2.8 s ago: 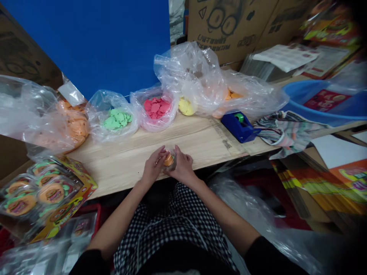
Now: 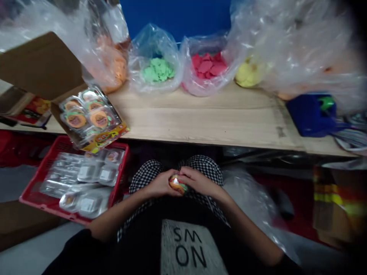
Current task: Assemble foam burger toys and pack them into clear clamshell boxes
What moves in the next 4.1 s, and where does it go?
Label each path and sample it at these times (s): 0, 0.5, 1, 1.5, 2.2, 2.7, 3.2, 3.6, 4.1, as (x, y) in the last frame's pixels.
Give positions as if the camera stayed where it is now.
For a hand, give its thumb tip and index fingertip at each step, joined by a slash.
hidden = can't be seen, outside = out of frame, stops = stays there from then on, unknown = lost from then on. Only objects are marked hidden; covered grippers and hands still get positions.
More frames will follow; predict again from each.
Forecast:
foam burger toy in clear clamshell box: (178, 184) (183, 189) (175, 186) (171, 181) (170, 182) (169, 180) (170, 190) (170, 190) (159, 189)
left hand: (181, 195)/(181, 176) (185, 196)/(188, 185) (178, 198)/(177, 180) (176, 191)/(174, 177) (171, 187)/(169, 176) (169, 184)/(165, 175) (169, 184)/(169, 186) (169, 184)/(169, 187) (159, 180)/(161, 179)
right hand: (177, 176)/(182, 181) (177, 179)/(185, 186) (180, 182)/(185, 187) (180, 177)/(184, 184) (170, 176)/(175, 181) (171, 173)/(176, 175) (172, 183)/(179, 185) (171, 184)/(177, 186) (161, 181)/(167, 185)

